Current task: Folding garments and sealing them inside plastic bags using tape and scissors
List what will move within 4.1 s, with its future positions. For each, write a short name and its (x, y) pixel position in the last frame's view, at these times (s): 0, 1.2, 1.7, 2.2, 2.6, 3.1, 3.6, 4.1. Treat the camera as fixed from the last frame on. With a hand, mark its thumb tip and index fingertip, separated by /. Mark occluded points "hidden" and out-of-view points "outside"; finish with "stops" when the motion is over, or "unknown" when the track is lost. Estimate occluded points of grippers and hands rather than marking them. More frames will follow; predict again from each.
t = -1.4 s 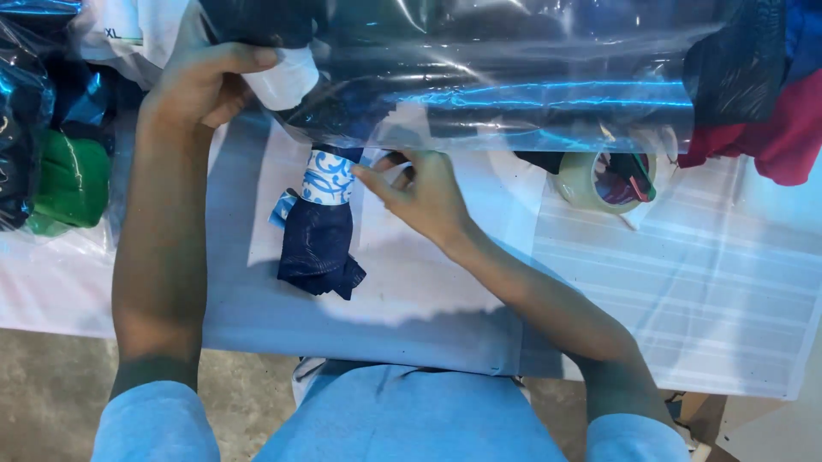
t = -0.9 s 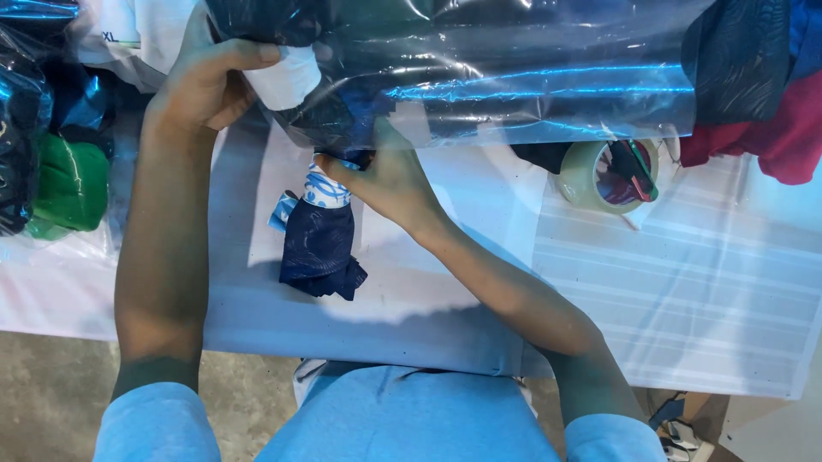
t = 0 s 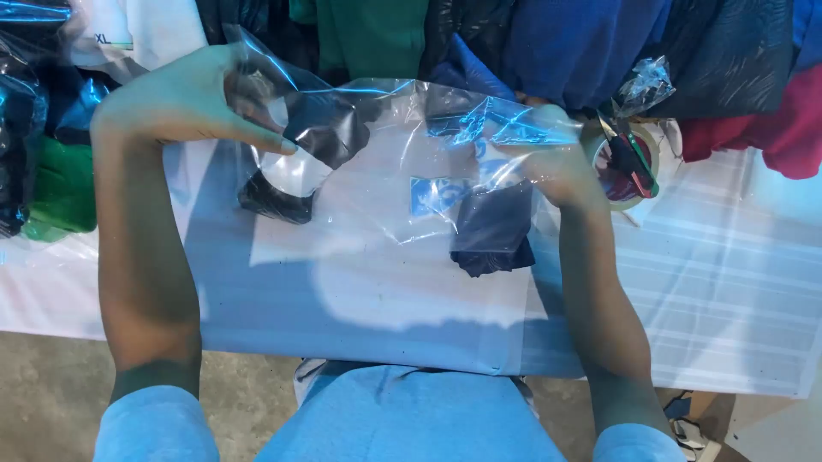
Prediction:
navy rolled garment with blue-white patterned band: (498, 173) (510, 171) (523, 168) (632, 164) (534, 195) (545, 148) (539, 161) (536, 164)
clear plastic bag: (398, 148) (390, 198) (341, 196) (349, 187) stops
black rolled garment with white band: (302, 160) (296, 219) (187, 175) (240, 160) stops
left hand: (290, 148)/(284, 113) (320, 138)/(308, 85) (264, 131)/(279, 77) (479, 208)/(454, 99) (418, 122)/(402, 97) (450, 180)/(479, 151) (468, 225)/(500, 201) (452, 215)/(487, 211)
right hand: (508, 146)/(522, 100) (529, 135)/(524, 96) (524, 152)/(529, 92) (522, 181)/(580, 81) (494, 211)/(533, 135) (554, 154)/(603, 118) (566, 112)/(607, 101) (561, 125)/(601, 97)

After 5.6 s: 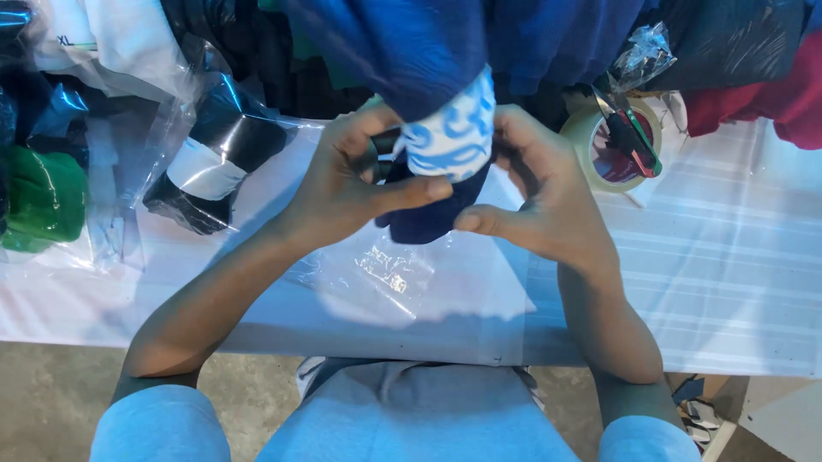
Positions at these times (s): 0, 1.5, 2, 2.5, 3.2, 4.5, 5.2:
navy rolled garment with blue-white patterned band: (430, 103) (484, 104) (462, 107) (436, 106) (430, 131) (521, 105) (436, 130)
left hand: (442, 184)/(425, 160) (388, 131)/(342, 74) (440, 196)/(437, 117) (439, 159)/(418, 99) (423, 174)/(406, 72) (396, 146)/(414, 106) (449, 173)/(427, 114)
right hand: (456, 219)/(451, 123) (506, 169)/(490, 129) (481, 184)/(471, 116) (431, 172)/(439, 128) (432, 190)/(490, 70) (484, 157)/(569, 90) (439, 172)/(468, 96)

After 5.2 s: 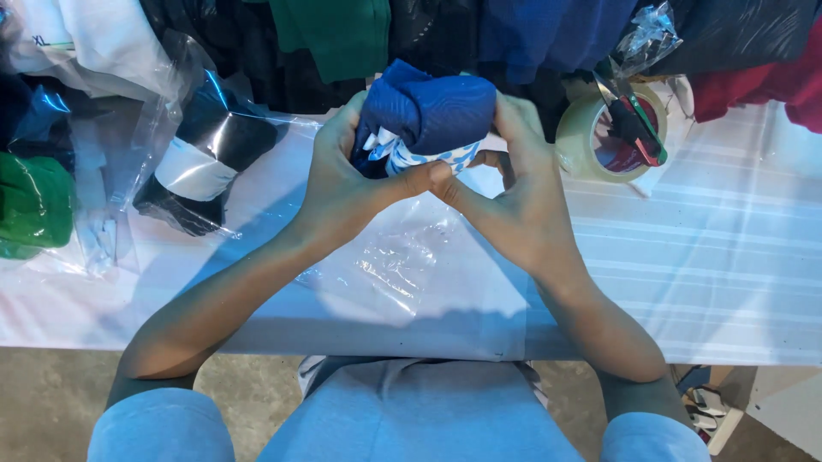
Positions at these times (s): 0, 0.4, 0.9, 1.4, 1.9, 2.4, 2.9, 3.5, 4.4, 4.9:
navy rolled garment with blue-white patterned band: (426, 122) (435, 138) (435, 144) (512, 120) (544, 125) (532, 177) (492, 197) (527, 246) (431, 158) (430, 177)
clear plastic bag: (298, 186) (298, 186) (298, 186) (298, 186) (319, 192) (311, 179) (317, 182) (323, 183) (323, 176) (322, 174)
left hand: (441, 168)/(418, 106) (428, 158)/(433, 104) (441, 175)/(442, 112) (478, 275)/(417, 247) (416, 249)/(414, 257) (447, 231)/(425, 206) (454, 231)/(443, 226) (453, 228)/(440, 230) (458, 216)/(451, 239) (474, 225)/(459, 242)
right hand: (430, 167)/(459, 85) (460, 160)/(470, 65) (450, 145)/(438, 111) (573, 85)/(561, 18) (589, 114)/(595, 30) (551, 169)/(543, 101) (484, 195)/(511, 146) (536, 259)/(501, 193) (452, 202)/(452, 153) (439, 222)/(455, 176)

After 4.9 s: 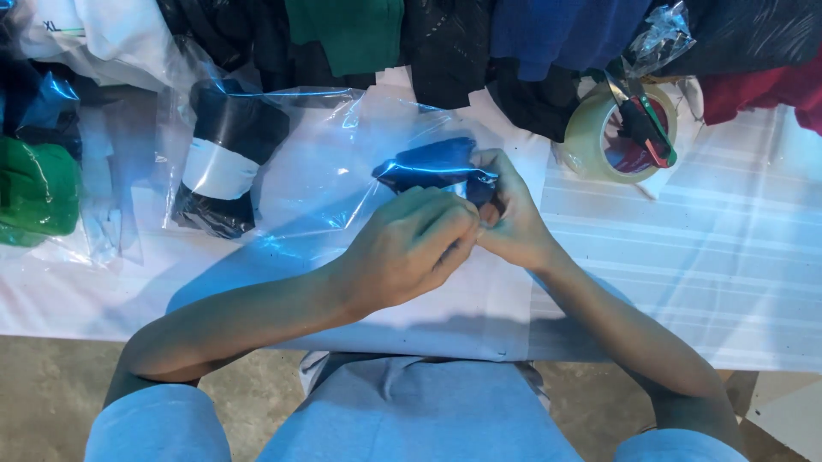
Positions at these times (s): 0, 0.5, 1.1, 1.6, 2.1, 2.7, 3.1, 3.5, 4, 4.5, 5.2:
navy rolled garment with blue-white patterned band: (437, 173) (445, 189) (396, 197) (389, 179) (383, 216) (376, 189) (371, 186) (387, 180) (383, 175) (387, 174) (371, 178)
clear plastic bag: (331, 167) (338, 179) (352, 194) (353, 182) (353, 182) (363, 185) (355, 180) (396, 179) (406, 176) (415, 169) (402, 168)
black rolled garment with white band: (224, 162) (224, 162) (224, 162) (224, 162) (224, 162) (249, 183) (245, 179) (300, 180) (311, 179) (304, 175) (293, 170)
left hand: (482, 222)/(467, 239) (480, 255)/(512, 260) (509, 319)/(504, 321) (469, 254)/(469, 217) (389, 170)/(375, 126) (287, 87)/(271, 70) (220, 104)/(197, 62) (328, 156)/(310, 96) (340, 145)/(329, 94) (359, 206)/(350, 99) (365, 203)/(376, 123)
right hand: (446, 218)/(462, 173) (469, 211)/(471, 166) (412, 219)/(421, 150) (408, 219)/(414, 185) (374, 238)/(398, 208) (386, 198)/(392, 159) (383, 188)/(386, 158) (400, 185)/(421, 134) (385, 183)/(414, 123) (418, 255)/(421, 153) (384, 246)/(362, 161)

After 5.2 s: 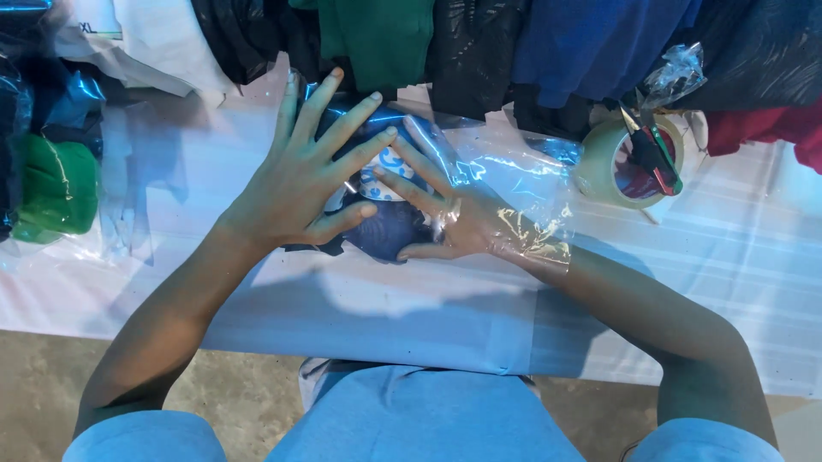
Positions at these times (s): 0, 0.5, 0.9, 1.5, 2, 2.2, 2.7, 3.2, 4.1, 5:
navy rolled garment with blue-white patterned band: (392, 190) (378, 190) (386, 206) (377, 186) (377, 186) (377, 186) (377, 186) (377, 186) (373, 225) (407, 218)
clear plastic bag: (424, 182) (423, 182) (425, 181) (415, 182) (415, 183) (415, 183) (406, 185) (407, 184) (407, 215) (414, 159)
black rolled garment with white band: (321, 180) (317, 173) (287, 175) (287, 175) (287, 175) (287, 175) (287, 175) (287, 175) (315, 270) (404, 285)
left hand: (385, 214)/(400, 137) (394, 227)/(405, 141) (426, 237)/(429, 146) (419, 220)/(405, 116) (414, 213)/(403, 115) (415, 214)/(401, 118) (391, 201)/(395, 113) (412, 211)/(392, 115) (408, 141)/(412, 124) (346, 140)/(358, 135)
right hand: (397, 255)/(383, 173) (390, 256)/(378, 167) (400, 252)/(395, 171) (391, 255)/(407, 145) (592, 211)/(564, 198) (524, 185)/(561, 118) (366, 195)/(399, 118) (437, 191)/(481, 125) (440, 207)/(450, 130) (493, 167)/(493, 155)

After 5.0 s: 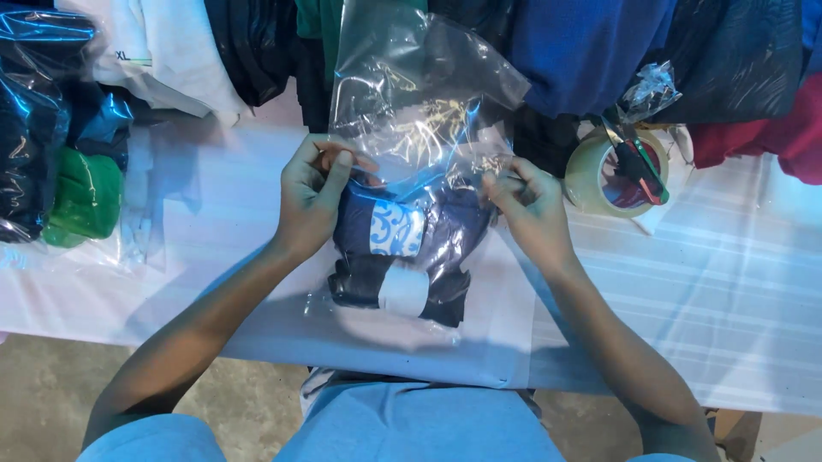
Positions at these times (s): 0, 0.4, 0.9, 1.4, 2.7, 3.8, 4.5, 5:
navy rolled garment with blue-white patterned band: (405, 227) (410, 234) (405, 238) (402, 229) (406, 222) (420, 231) (414, 240) (413, 205)
clear plastic bag: (411, 173) (417, 196) (414, 201) (409, 186) (407, 245) (418, 259) (416, 268) (412, 229)
black rolled garment with white band: (401, 289) (414, 298) (410, 299) (411, 288) (425, 278) (430, 290) (423, 295) (416, 259)
left hand: (348, 155)/(359, 151) (354, 184)/(368, 158) (355, 192)/(363, 175) (352, 204)/(350, 154) (329, 194)/(348, 198) (421, 327)/(432, 209) (402, 354)/(420, 213) (391, 298)/(411, 173)
right hand: (486, 180)/(486, 169) (478, 177)/(474, 164) (473, 207)/(472, 167) (469, 198)/(473, 176) (498, 189)/(475, 205) (461, 233)/(454, 187) (419, 328)/(439, 192) (410, 287)/(435, 159)

